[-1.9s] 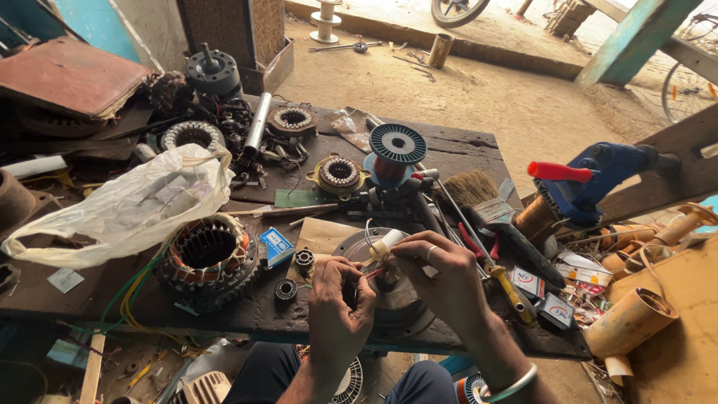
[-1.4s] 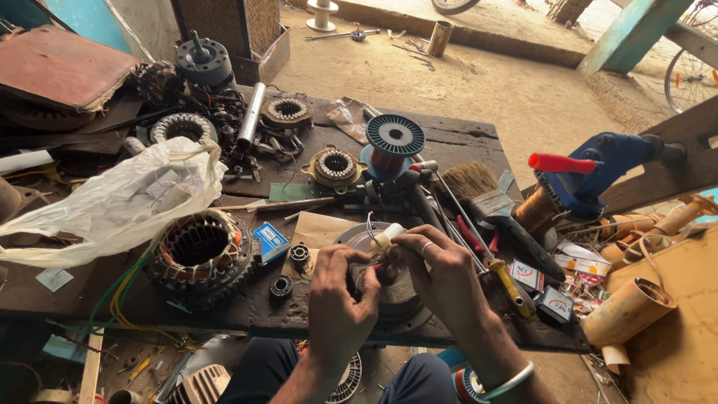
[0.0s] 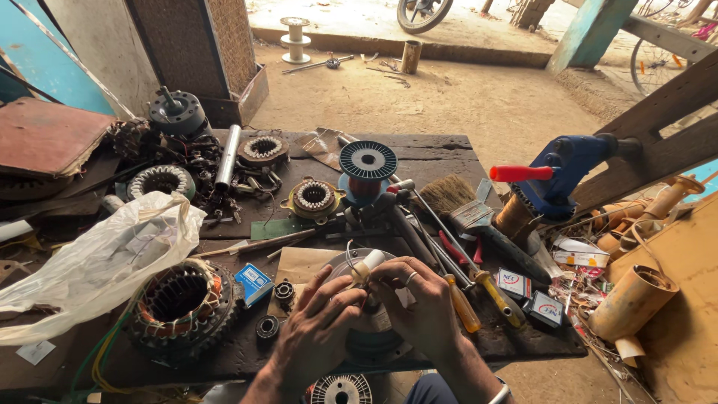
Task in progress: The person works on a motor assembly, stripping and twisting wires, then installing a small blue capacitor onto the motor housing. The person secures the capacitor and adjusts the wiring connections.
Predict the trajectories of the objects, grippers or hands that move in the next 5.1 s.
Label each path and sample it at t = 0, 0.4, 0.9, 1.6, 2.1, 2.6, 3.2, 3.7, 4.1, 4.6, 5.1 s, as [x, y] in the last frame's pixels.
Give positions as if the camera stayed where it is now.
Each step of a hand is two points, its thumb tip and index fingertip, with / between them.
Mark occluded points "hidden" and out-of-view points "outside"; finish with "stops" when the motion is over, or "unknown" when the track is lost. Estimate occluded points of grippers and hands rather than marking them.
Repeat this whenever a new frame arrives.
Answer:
red and dark motor lead wires: [369, 292] [354, 310] [372, 330] [371, 326] [379, 325] [370, 320] [396, 310] [372, 292] [368, 297] [380, 302] [379, 313]
left hand: [346, 320]/[356, 312] [339, 359]/[345, 353] [379, 376]/[378, 359] [365, 337]/[362, 321] [378, 339]/[373, 329] [355, 318]/[364, 323] [364, 319]/[369, 315] [345, 316]/[349, 305] [337, 317]/[333, 305] [359, 347]/[357, 323] [375, 350]/[379, 340]
right hand: [376, 284]/[374, 274] [371, 280]/[371, 271] [412, 291]/[409, 283] [377, 342]/[375, 329] [385, 334]/[387, 327] [386, 326]/[380, 326] [426, 327]/[426, 322] [448, 315]/[448, 309] [394, 345]/[396, 320] [395, 341]/[393, 333] [388, 346]/[386, 334]

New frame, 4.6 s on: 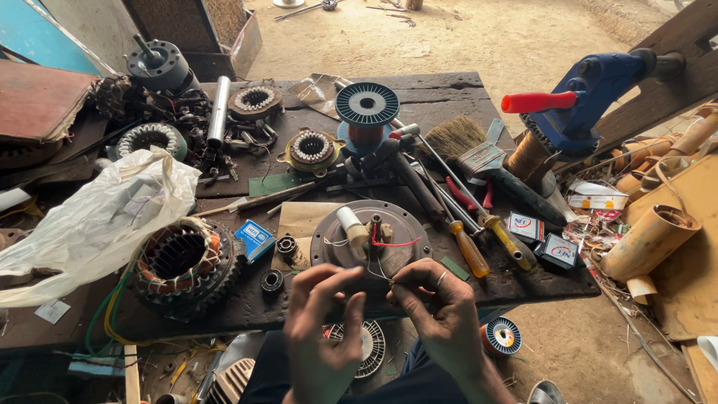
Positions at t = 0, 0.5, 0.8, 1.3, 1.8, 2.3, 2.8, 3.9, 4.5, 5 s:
red and dark motor lead wires: [380, 252] [378, 263] [372, 258] [369, 259] [372, 261] [373, 259] [375, 257] [372, 258] [373, 266] [383, 255]
left hand: [359, 297]/[355, 273] [376, 299]/[379, 289] [361, 302]/[355, 287] [353, 313]/[342, 305] [358, 327]/[346, 320] [347, 290]/[354, 298] [339, 277]/[343, 283] [368, 298]/[362, 285] [352, 339]/[344, 317] [372, 283]/[372, 260]
right hand: [397, 290]/[395, 282] [390, 295]/[387, 283] [371, 297]/[369, 285] [362, 301]/[363, 291] [360, 314]/[360, 300] [369, 311]/[368, 295] [391, 302]/[388, 295] [379, 292]/[377, 287] [374, 308]/[368, 297] [391, 300]/[385, 293]

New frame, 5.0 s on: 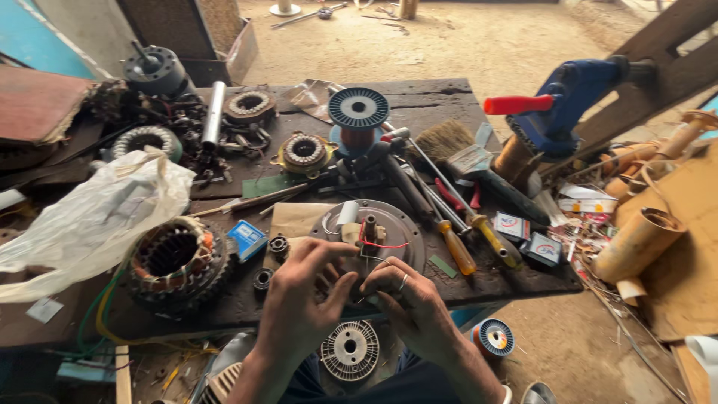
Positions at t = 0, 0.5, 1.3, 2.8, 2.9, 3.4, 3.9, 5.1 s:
round grey fan motor housing: [366, 250] [366, 250] [366, 250] [346, 251] [345, 251] [343, 252] [344, 253] [362, 253]
small white-blue cylindrical capacitor: [349, 214] [349, 214] [349, 214] [349, 214] [349, 214] [349, 214] [283, 209] [347, 244]
red and dark motor lead wires: [366, 252] [360, 260] [367, 266] [331, 262] [332, 262] [334, 271] [365, 261] [365, 261]
left hand: [353, 278]/[353, 255] [331, 291]/[329, 283] [360, 263]/[366, 243] [313, 292]/[313, 278] [313, 293]/[315, 281] [321, 317]/[322, 302] [287, 214]/[284, 195] [359, 253]/[332, 227]
right hand: [373, 295]/[366, 287] [373, 310]/[371, 300] [374, 316]/[371, 313] [347, 251]/[343, 221] [347, 251]/[344, 221] [353, 250]/[345, 222] [369, 253]/[360, 222] [376, 251]/[372, 217]

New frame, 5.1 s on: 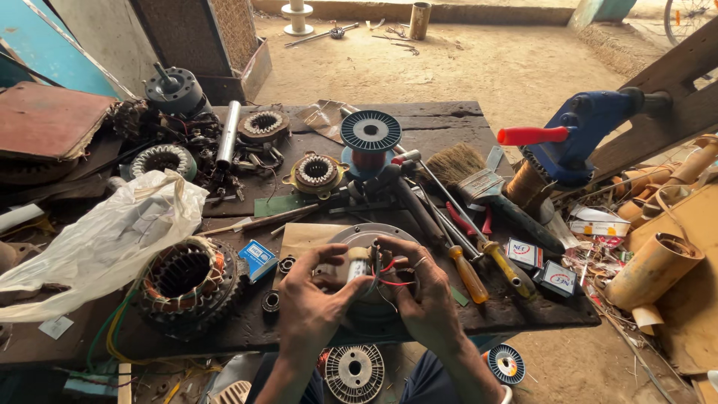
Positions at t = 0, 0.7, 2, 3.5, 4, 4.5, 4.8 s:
red and dark motor lead wires: [388, 281] [388, 282] [358, 319] [338, 311] [342, 315] stops
left hand: [369, 278]/[342, 250] [348, 276]/[344, 250] [318, 291]/[319, 272] [325, 331]/[320, 320] [336, 335]/[334, 321] [341, 336]/[336, 320] [336, 331]/[334, 318]
right hand: [386, 276]/[383, 242] [405, 275]/[404, 254] [364, 326]/[359, 317] [340, 328]/[344, 314] [341, 332]/[342, 320] stops

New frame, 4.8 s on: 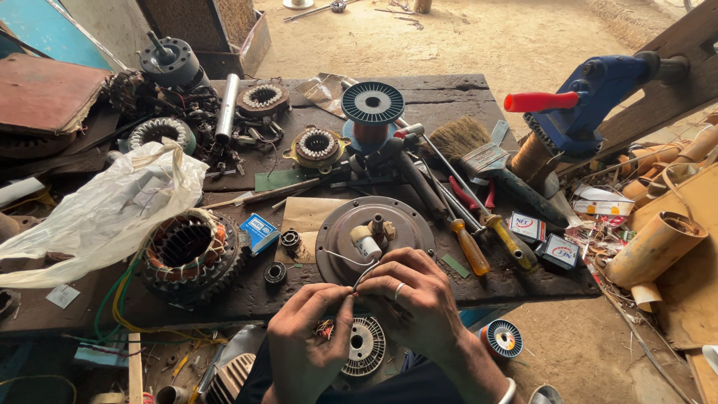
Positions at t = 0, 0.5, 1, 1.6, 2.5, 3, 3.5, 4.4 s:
red and dark motor lead wires: [360, 282] [355, 285] [351, 284] stops
left hand: [349, 300]/[347, 287] [339, 286]/[349, 291] [341, 300]/[336, 282] [343, 294]/[348, 292] [335, 300]/[330, 289] [336, 295]/[341, 292] [342, 296]/[334, 289] [338, 292]/[346, 298]
right hand: [359, 302]/[360, 288] [355, 294]/[356, 285] [348, 292]/[355, 281] [356, 283]/[356, 277] [354, 290]/[357, 281] stops

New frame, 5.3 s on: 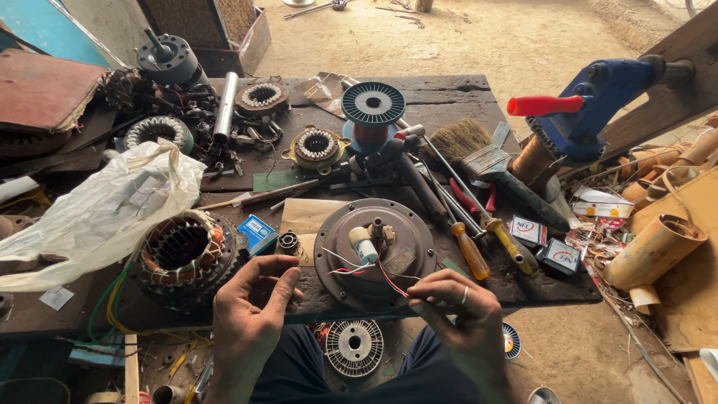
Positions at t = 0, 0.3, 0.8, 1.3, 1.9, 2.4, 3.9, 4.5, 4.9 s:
small white-blue cylindrical capacitor: [366, 250] [366, 250] [366, 250] [366, 250] [363, 248] [348, 232] [347, 246] [343, 234] [345, 237]
red and dark motor lead wires: [389, 281] [385, 279] [384, 277] [382, 275] [372, 276] [344, 271] [344, 271] [335, 270] [333, 266]
left hand: [296, 272]/[295, 262] [333, 280]/[323, 255] [306, 267]/[313, 241] [336, 270]/[338, 249] [332, 244]/[341, 230] [305, 259]/[307, 255] [324, 289]/[325, 277] [336, 289]/[337, 279] [338, 284]/[333, 281]
right hand: [412, 304]/[411, 292] [390, 310]/[392, 296] [433, 270]/[438, 242] [402, 285]/[393, 274] [362, 239]/[342, 227] [366, 208]/[345, 211] [370, 249]/[338, 246] [349, 239]/[328, 233] [346, 234]/[332, 226]

